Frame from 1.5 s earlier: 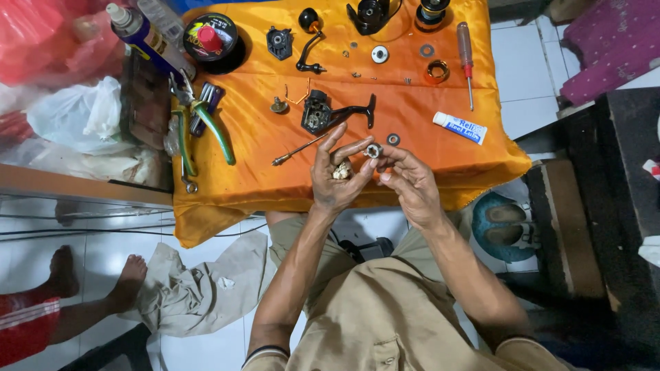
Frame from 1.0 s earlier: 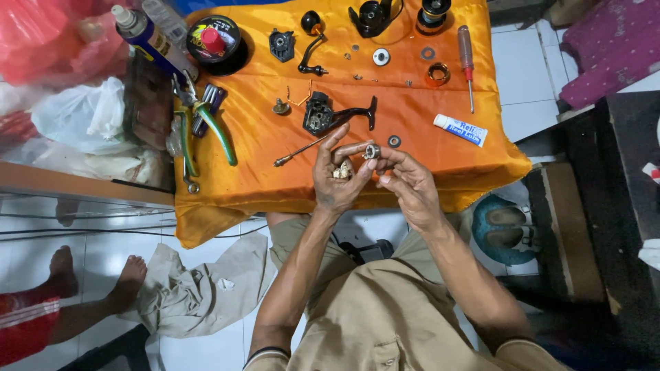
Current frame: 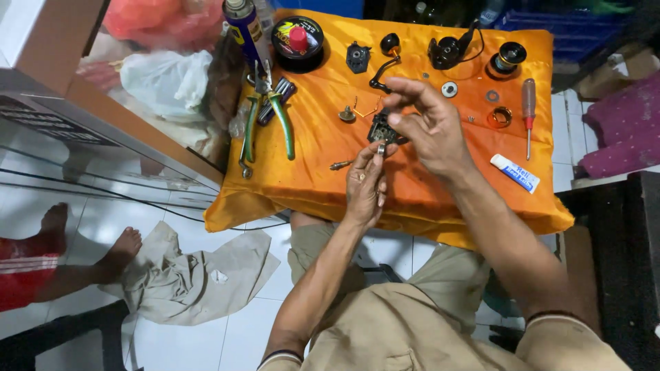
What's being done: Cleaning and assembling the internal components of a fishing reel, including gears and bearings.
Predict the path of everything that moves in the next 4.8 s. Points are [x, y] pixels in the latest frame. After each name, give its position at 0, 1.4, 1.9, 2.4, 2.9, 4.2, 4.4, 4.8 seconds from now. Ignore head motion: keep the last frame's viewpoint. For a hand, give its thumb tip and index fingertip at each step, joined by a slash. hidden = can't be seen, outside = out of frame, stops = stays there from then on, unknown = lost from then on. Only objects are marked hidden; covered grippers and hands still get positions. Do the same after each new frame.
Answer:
small metal clutch bearing: [382, 149] [371, 148] [420, 152] [427, 157] [431, 161] hidden hidden hidden
crumpled beige cleaning wad: [361, 177] [352, 179] [387, 175] [393, 175] [397, 177] [394, 200] [389, 195] [386, 195]
blue and yellow spray can: [249, 33] [407, 66] [463, 186] [460, 184] [464, 187] [247, 16] [242, 24] [240, 31]
left hand: [378, 156]/[382, 144] [365, 154]/[362, 141] [415, 154]/[411, 142] [422, 157]/[417, 146] [427, 160]/[423, 148] [419, 192]/[422, 187] [410, 190]/[409, 196] [411, 190]/[396, 202]
right hand: [388, 119]/[389, 79] [381, 71]/[397, 8] [432, 183]/[435, 136] [436, 188]/[435, 147] [438, 191]/[438, 152] [226, 5]/outside [211, 13]/outside [215, 32]/outside

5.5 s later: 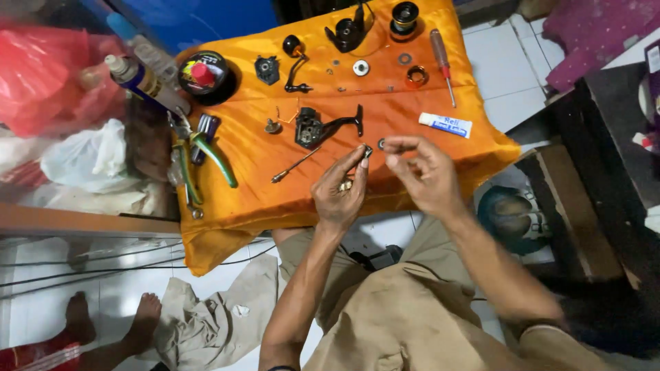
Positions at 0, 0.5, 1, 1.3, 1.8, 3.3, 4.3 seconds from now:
small metal clutch bearing: [367, 151] [407, 164] [412, 171] [410, 169] [402, 160] [386, 148] [383, 136]
crumpled beige cleaning wad: [345, 185] [363, 186] [382, 186] [386, 186] [377, 178] [375, 177] [354, 158]
left hand: [365, 162]/[362, 151] [406, 171]/[411, 161] [413, 179]/[382, 139] [409, 173]/[391, 136] [404, 167]/[376, 128] [379, 152]/[380, 141] [380, 145]/[368, 127]
right hand: [386, 159]/[388, 140] [408, 172]/[400, 167] [416, 173]/[409, 170] [414, 170]/[406, 168] [410, 165]/[401, 163] [408, 169]/[410, 151] [392, 143]/[392, 126]

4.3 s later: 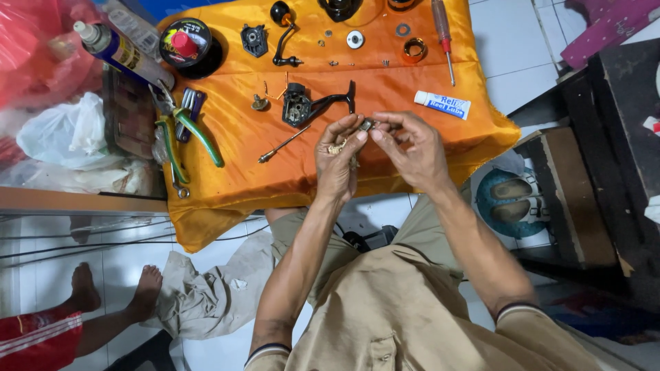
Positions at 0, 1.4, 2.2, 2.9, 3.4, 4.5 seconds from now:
small metal clutch bearing: [366, 126] [362, 128] [353, 122] [350, 120] hidden [361, 129]
crumpled beige cleaning wad: [336, 148] [334, 151] [332, 146] [380, 131] [356, 124] [372, 111]
left hand: [363, 134]/[351, 115] [361, 134]/[350, 111] [354, 127]/[332, 101] [353, 126]/[332, 106] [361, 137]/[340, 109] [363, 141]/[328, 100]
right hand: [374, 133]/[375, 115] [366, 132]/[364, 116] [362, 153]/[370, 132] [382, 139]/[381, 119] [359, 130]/[353, 116] [366, 115]/[361, 103]

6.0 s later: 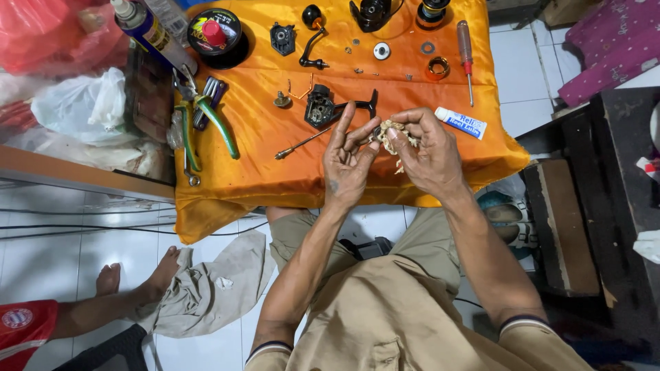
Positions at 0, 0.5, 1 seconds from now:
crumpled beige cleaning wad: [396, 138] [410, 138] [394, 136]
left hand: [378, 146]/[348, 104] [371, 139]/[352, 106] [374, 140]/[376, 120]
right hand: [391, 131]/[390, 118] [404, 131]/[408, 114] [381, 136]/[385, 121]

